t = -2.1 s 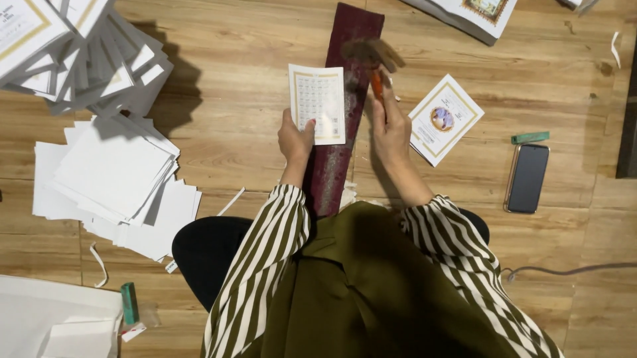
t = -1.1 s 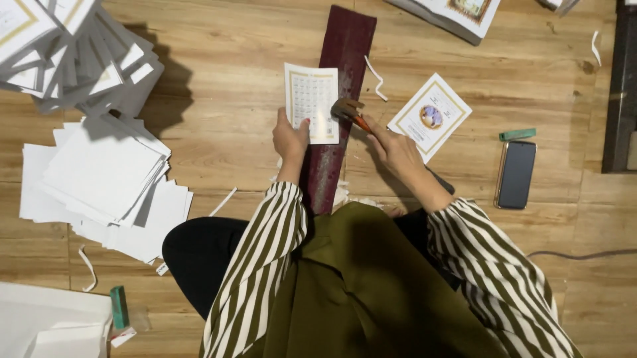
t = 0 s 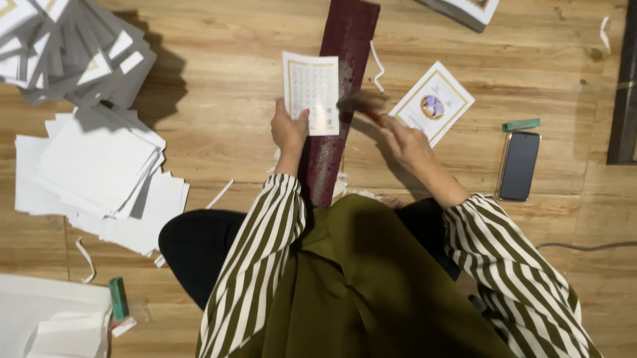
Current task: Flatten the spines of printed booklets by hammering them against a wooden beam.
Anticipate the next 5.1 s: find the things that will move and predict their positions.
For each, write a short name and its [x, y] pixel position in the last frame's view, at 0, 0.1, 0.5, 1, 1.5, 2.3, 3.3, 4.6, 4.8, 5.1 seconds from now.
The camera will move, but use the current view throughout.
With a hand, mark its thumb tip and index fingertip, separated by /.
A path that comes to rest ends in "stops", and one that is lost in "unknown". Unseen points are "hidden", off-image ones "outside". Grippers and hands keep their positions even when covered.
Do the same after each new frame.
claw hammer with orange and black handle: [386, 126] [393, 124] [382, 137] [374, 122] [390, 98] [377, 113] [357, 140] stops
white booklet with gold border: [312, 93] [312, 91] [311, 93] [314, 92] [315, 89] [297, 90] hidden hidden hidden hidden
white booklet with gold border: [433, 105] [433, 105] [433, 105] [433, 105] [433, 105] [433, 105] [427, 102] [404, 114] [406, 128] [402, 127]
dark red wooden beam: [336, 103] [336, 103] [336, 103] [336, 103] [336, 103] [336, 103] [336, 103] [328, 105] [316, 102] [285, 98]
left hand: [306, 109]/[291, 99] [306, 109]/[291, 99] [306, 109]/[291, 98] [308, 110]/[293, 98] [308, 108]/[292, 97] [274, 114]/[266, 97] unknown
right hand: [384, 129]/[382, 117] [383, 134]/[388, 130] [372, 140]/[380, 140] [368, 128]/[377, 131] [374, 112]/[383, 115] [373, 109]/[376, 96] [445, 109]/[474, 127] [415, 122]/[434, 120] [416, 136]/[436, 134] [413, 136]/[433, 133]

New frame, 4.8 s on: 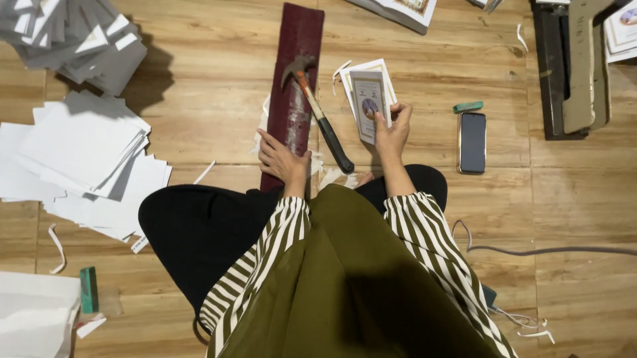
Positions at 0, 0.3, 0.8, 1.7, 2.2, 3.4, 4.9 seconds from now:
claw hammer with orange and black handle: [317, 111] [317, 111] [317, 111] [299, 116] [292, 119] [307, 124] [298, 75]
white booklet with gold border: [370, 107] [366, 106] [340, 104] [270, 123] [250, 125] [261, 121] [253, 107]
dark red wooden beam: [293, 97] [264, 94] [266, 96] [267, 110] stops
left hand: [307, 155]/[259, 132] [294, 150]/[240, 140] [295, 164]/[247, 135] [221, 133]/[239, 130] [240, 133]/[236, 128] [263, 134]/[253, 136] [250, 118]/[243, 122]
right hand: [379, 113]/[395, 108] [376, 111]/[392, 106] [352, 109]/[369, 105] [289, 119]/[298, 116] [300, 134]/[295, 115] [307, 128]/[303, 118] [289, 81]/[292, 83]

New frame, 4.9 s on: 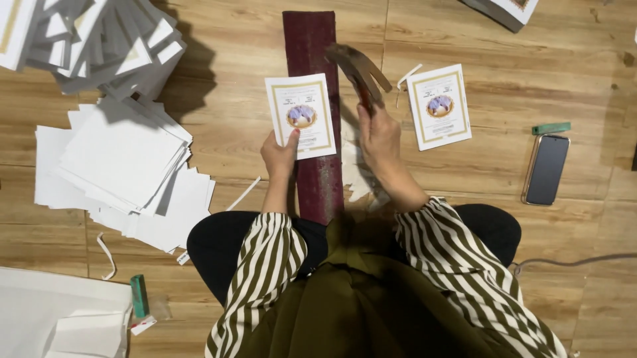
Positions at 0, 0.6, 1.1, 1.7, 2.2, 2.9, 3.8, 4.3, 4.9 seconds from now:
claw hammer with orange and black handle: [366, 99] [350, 107] [359, 106] [366, 118] stops
dark red wooden beam: [316, 115] [316, 115] [316, 115] [317, 128] [320, 151] [320, 144] [319, 139] [314, 126] [308, 106]
left hand: [298, 129]/[288, 130] [299, 127]/[289, 128] [298, 128]/[284, 127] [356, 232]/[336, 221] [359, 231]/[336, 221] [361, 265]/[345, 241] [356, 267]/[349, 251] [341, 246]/[334, 234] [345, 243]/[332, 224]
right hand: [356, 109]/[357, 107] [343, 110]/[355, 112] [353, 113]/[363, 115] [354, 179]/[352, 169] [358, 216]/[358, 210] [338, 214]/[311, 218] [331, 216]/[315, 213] [325, 207]/[308, 211] [314, 172]/[309, 164]

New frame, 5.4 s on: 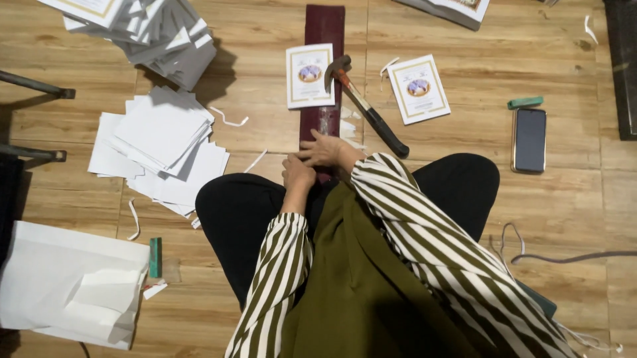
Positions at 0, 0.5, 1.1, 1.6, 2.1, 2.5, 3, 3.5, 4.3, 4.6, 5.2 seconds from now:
claw hammer with orange and black handle: [362, 103] [362, 103] [362, 103] [362, 103] [351, 82] [353, 88] [363, 115] [358, 111] [372, 90] [361, 85] [352, 88]
white booklet with gold border: [310, 76] [310, 76] [310, 76] [310, 76] [304, 44] [305, 53] [302, 88] [309, 89] [300, 84] stops
left hand: [308, 171]/[295, 160] [320, 191]/[305, 145] [325, 170]/[300, 126] [297, 131]/[290, 106] [297, 89]/[306, 61] [297, 88]/[304, 77] [322, 112]/[301, 89] [314, 111]/[280, 96] [304, 93]/[294, 96] stops
right hand: [318, 161]/[304, 165] [342, 192]/[343, 149] [341, 174]/[339, 123] [334, 129]/[342, 97] [348, 90]/[352, 65] [354, 88]/[356, 66] [354, 109]/[358, 104] [350, 96]/[352, 91] [360, 79]/[361, 77] [351, 73]/[352, 66] [342, 73]/[342, 66]

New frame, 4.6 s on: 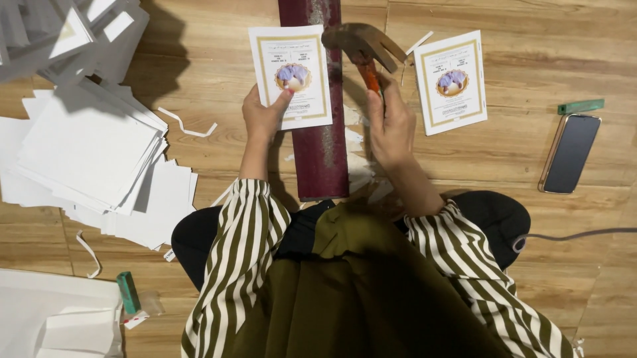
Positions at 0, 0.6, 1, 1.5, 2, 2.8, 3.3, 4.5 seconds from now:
claw hammer with orange and black handle: [374, 85] [361, 90] [357, 95] [368, 100] [379, 103] [395, 115] [381, 134] [379, 117]
right hand: [368, 96]/[370, 79] [353, 94]/[354, 81] [344, 92]/[345, 69] [360, 109]/[356, 92] [368, 112]/[366, 109] [378, 123]/[379, 120] [366, 132]/[359, 114] [365, 109]/[347, 90]

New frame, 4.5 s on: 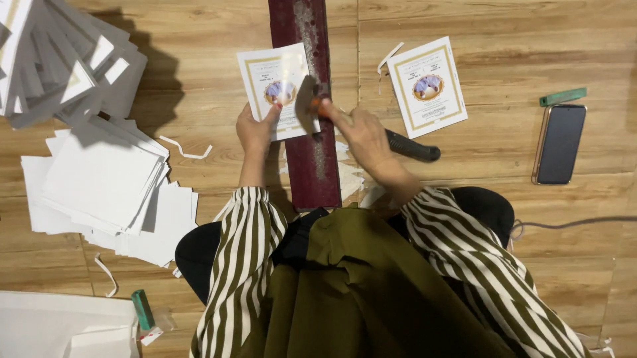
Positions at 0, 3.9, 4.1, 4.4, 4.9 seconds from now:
claw hammer with orange and black handle: [358, 125] [363, 151] stops
white booklet with gold border: [279, 92] [295, 113] stops
dark green power bank with cable: hidden [535, 319] [535, 319] [535, 320] [564, 289]

